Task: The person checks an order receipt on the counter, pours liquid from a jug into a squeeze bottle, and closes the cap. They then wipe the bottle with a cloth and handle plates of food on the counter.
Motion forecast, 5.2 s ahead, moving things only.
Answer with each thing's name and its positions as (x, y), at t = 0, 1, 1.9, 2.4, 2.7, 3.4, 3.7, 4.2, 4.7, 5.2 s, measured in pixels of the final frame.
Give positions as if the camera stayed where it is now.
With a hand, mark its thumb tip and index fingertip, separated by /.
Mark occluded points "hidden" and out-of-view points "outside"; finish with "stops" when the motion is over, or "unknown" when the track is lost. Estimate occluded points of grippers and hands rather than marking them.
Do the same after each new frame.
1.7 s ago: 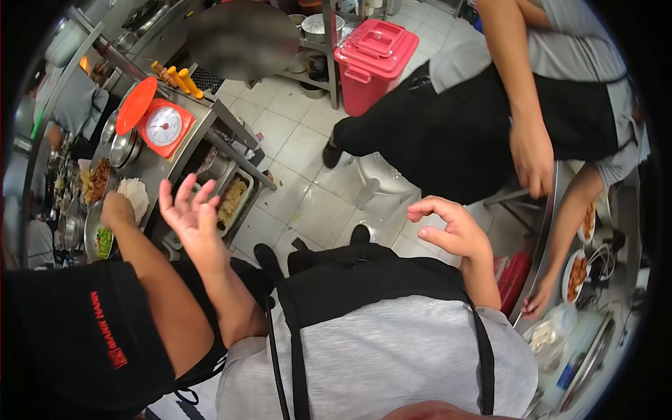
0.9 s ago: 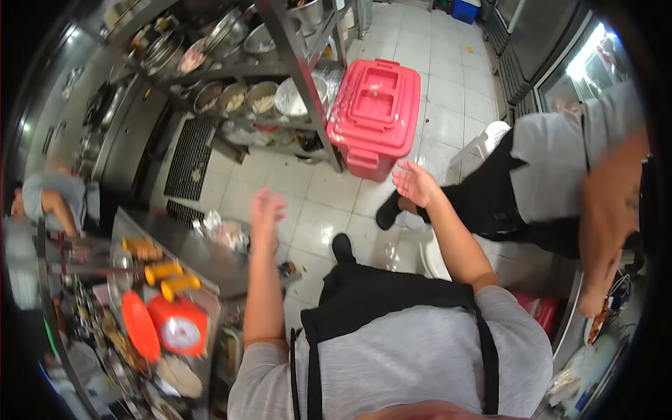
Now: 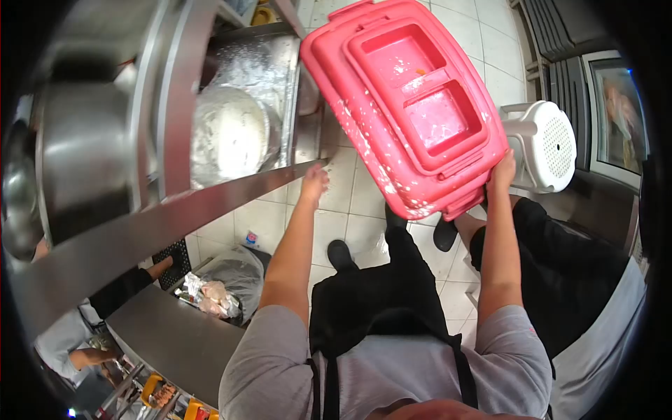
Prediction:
red lidded plastic bin: (407, 109) (401, 115) (415, 106) (544, 182) (588, 297) (588, 297) hidden hidden hidden hidden
large translucent plastic jug: hidden (304, 117) (363, 228) (381, 260) (395, 278) (547, 388) outside outside outside outside
white jug cap: hidden hidden (327, 206) (358, 240) (397, 267) (559, 379) outside outside outside (556, 414)
left hand: (323, 171)/(319, 164) (301, 96)/(285, 92) (350, 219)/(350, 219) (382, 255)/(376, 256) (416, 274)/(413, 279) (550, 392)/(544, 389) (557, 410)/(555, 408) outside outside/(552, 418) (555, 417)/(553, 416)
right hand: (510, 148)/(498, 148) (515, 129)/(509, 129) (512, 146)/(503, 150) (455, 208)/(454, 203) (469, 299)/(464, 294) (534, 389)/(540, 388) outside outside outside outside

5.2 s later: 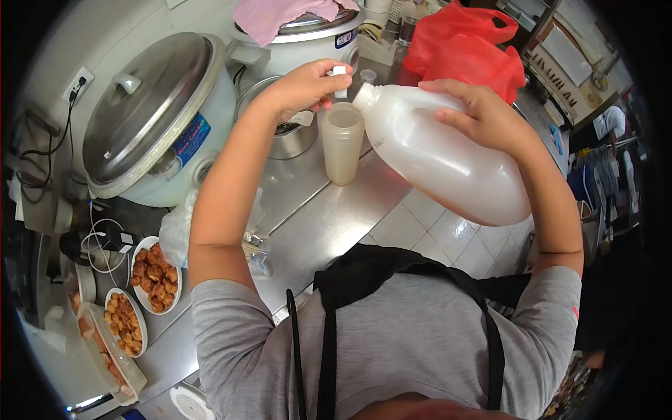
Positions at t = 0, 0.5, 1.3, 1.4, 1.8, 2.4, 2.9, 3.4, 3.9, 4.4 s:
large translucent plastic jug: (443, 153) (449, 148) (454, 147) (455, 147) (457, 142) (458, 142) (461, 143) (461, 143) (458, 144) (429, 163)
white jug cap: (340, 80) (328, 87) (332, 91) stops
left hand: (350, 82)/(351, 75) (337, 86)/(334, 83) (343, 89)/(339, 85) (344, 91)/(340, 85) (344, 91)/(341, 86) (345, 91)/(342, 86) (345, 91)/(330, 83) (344, 90)/(332, 85) (342, 91)/(334, 86) (342, 97)/(340, 82)
right hand: (441, 112)/(426, 88) (431, 111)/(416, 90) (436, 111)/(413, 86) (436, 112)/(417, 90) (437, 108)/(415, 84) (437, 109)/(417, 85) (441, 109)/(418, 86) (441, 111)/(419, 87) (439, 112)/(418, 86) (435, 136)/(427, 106)

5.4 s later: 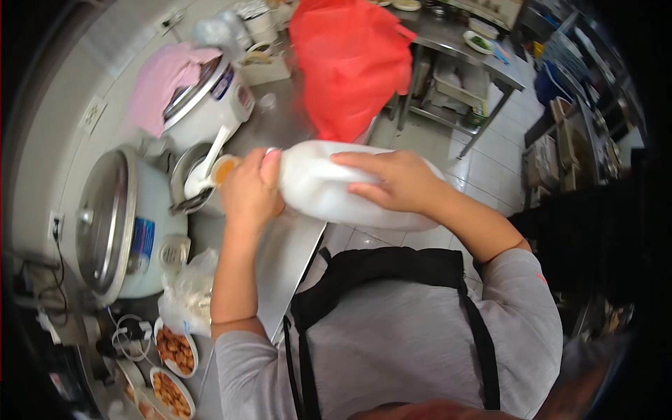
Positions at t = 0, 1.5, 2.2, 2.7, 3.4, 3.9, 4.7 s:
large translucent plastic jug: (352, 186) (214, 242) (186, 248) stops
white jug cap: (272, 155) (153, 229) (128, 233) stops
translucent squeeze bottle: (227, 172) (227, 172) (224, 184) (229, 189) (233, 185) (234, 181) (243, 187)
squeeze bottle nozzle cap: hidden (234, 183) (249, 143) (221, 178) (226, 172) (222, 173) (232, 173)
left hand: (277, 155)/(268, 157) (156, 234)/(145, 214) (252, 199)/(196, 191) (249, 175)/(195, 183) (253, 180)/(199, 183) (254, 177)/(201, 180) (256, 191)/(228, 159)
right hand: (357, 189)/(339, 160) (216, 268)/(198, 246) (249, 157)/(245, 141) (238, 175)/(207, 178) (232, 180)/(218, 159) (238, 184)/(209, 162) (247, 183)/(214, 172)

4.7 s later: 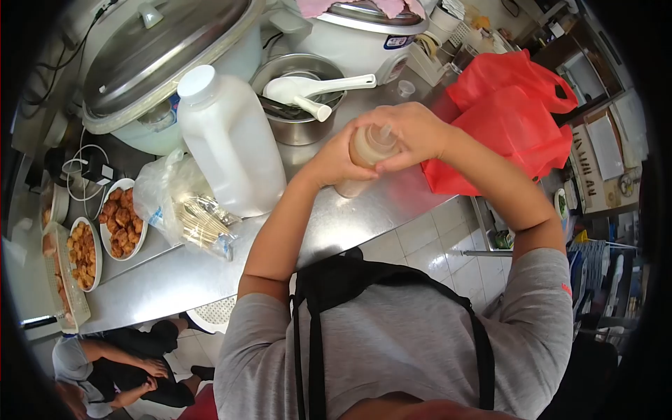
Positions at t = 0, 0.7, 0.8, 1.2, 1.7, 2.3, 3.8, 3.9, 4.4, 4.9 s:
translucent squeeze bottle: (363, 160) (373, 156) (376, 154) (377, 155) (479, 218) (556, 214) (551, 128) (551, 127) (550, 122) (551, 120)
squeeze bottle nozzle cap: (376, 143) (381, 144) (383, 143) (385, 147) (479, 195) (560, 203) (551, 118) stops
blue and pink cloth: hidden hidden hidden (568, 227) (568, 227) (568, 227) (584, 171) (575, 155) (541, 124) (551, 122)
left hand: (376, 179)/(370, 118) (384, 177)/(377, 131) (387, 177)/(376, 134) (398, 179)/(387, 132) (484, 221)/(473, 176) (561, 218)/(557, 194) (553, 121)/(546, 110) (556, 113)/(547, 105) (553, 109)/(548, 105) (556, 114)/(549, 106)
right hand: (381, 168)/(360, 123) (373, 166)/(373, 124) (370, 162)/(379, 124) (373, 169)/(399, 130) (497, 265)/(501, 245) (541, 259)/(541, 251) (588, 172)/(589, 166) (579, 156)/(579, 148) (546, 126)/(543, 119) (555, 125)/(554, 118)

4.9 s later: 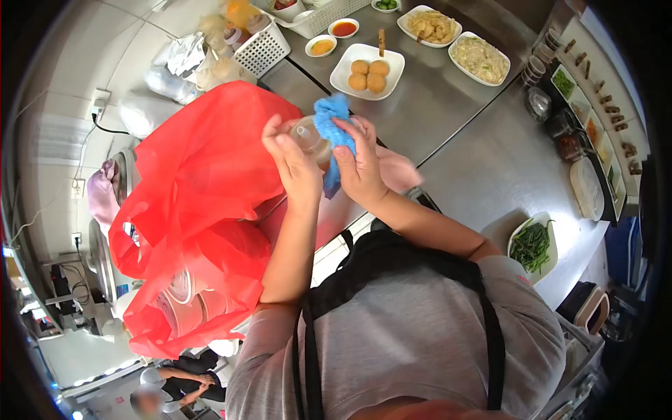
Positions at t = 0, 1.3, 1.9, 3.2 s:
translucent squeeze bottle: (313, 144) (324, 113) (263, 50) (272, 51)
squeeze bottle nozzle cap: (306, 135) (252, 72) (232, 25) (236, 35)
blue and pink cloth: (336, 136) (367, 168) (373, 153) (394, 148)
white plate of fried pieces: (429, 26) (429, 26) (429, 26) (438, 9)
white plate of fried rice: (479, 59) (479, 59) (479, 59) (486, 34)
left hand: (296, 130)/(289, 110) (285, 76)/(253, 51) (249, 22)/(223, 23) outside/(427, 9)
right hand: (335, 145)/(335, 119) (369, 124)/(347, 139) (387, 146)/(390, 132) (485, 53)/(497, 55)

